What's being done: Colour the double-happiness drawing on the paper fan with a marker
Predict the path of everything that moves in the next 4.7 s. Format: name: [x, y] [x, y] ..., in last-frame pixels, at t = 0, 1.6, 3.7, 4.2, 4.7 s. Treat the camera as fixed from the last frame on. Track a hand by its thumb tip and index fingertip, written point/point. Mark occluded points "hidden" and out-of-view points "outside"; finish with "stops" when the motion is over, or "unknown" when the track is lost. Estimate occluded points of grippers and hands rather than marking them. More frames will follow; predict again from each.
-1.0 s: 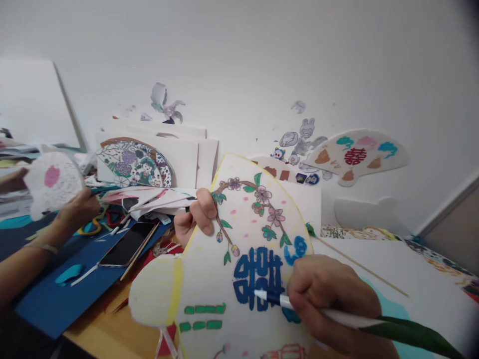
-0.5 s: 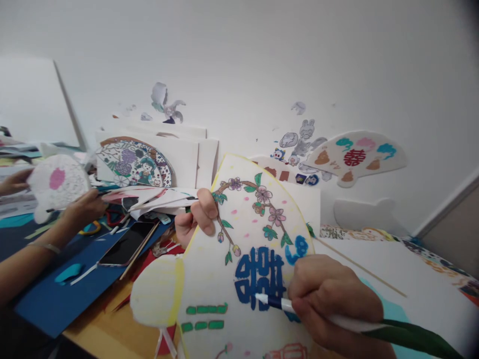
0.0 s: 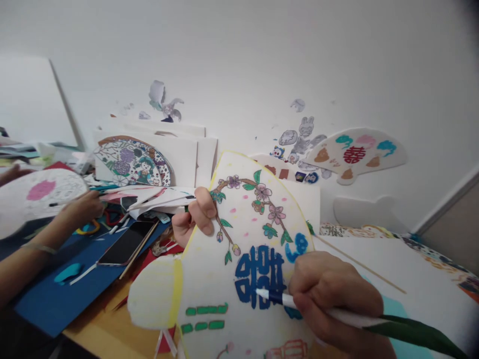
painted paper fan with blue double-happiness symbol: hidden [248, 284] [260, 283] [258, 274] [251, 271]
blue marker with white barrel: [341, 315] [353, 330] [365, 339] [388, 337] [412, 335]
right hand: [296, 292]/[319, 320] outside/[319, 347] [337, 349]/outside unknown

